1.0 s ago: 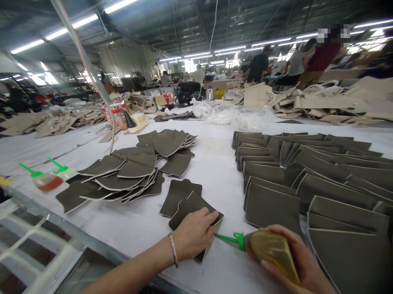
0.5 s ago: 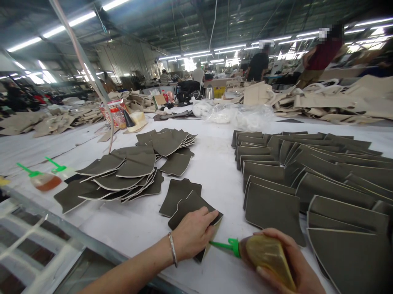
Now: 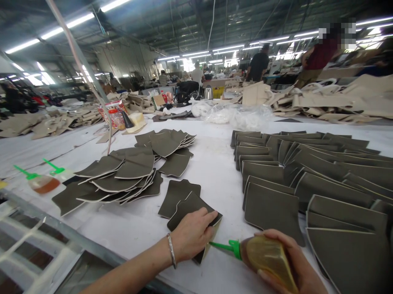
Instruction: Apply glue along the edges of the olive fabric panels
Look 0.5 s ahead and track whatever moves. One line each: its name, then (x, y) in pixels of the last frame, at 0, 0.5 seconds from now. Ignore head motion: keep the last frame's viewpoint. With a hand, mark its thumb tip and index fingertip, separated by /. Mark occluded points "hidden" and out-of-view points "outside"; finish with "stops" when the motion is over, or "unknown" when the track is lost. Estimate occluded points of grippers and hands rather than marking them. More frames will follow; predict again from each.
amber glue bottle with green nozzle: (264, 258) (272, 245)
right hand: (265, 261)/(269, 235) (268, 248)/(274, 227)

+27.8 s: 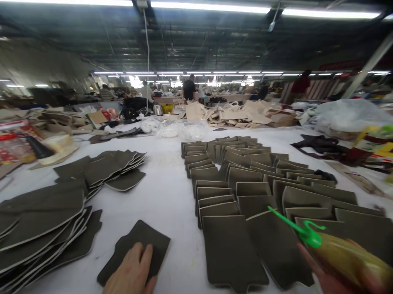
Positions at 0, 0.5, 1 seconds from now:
left hand: (145, 273)/(151, 246) (150, 271)/(153, 261) (143, 264)/(162, 244)

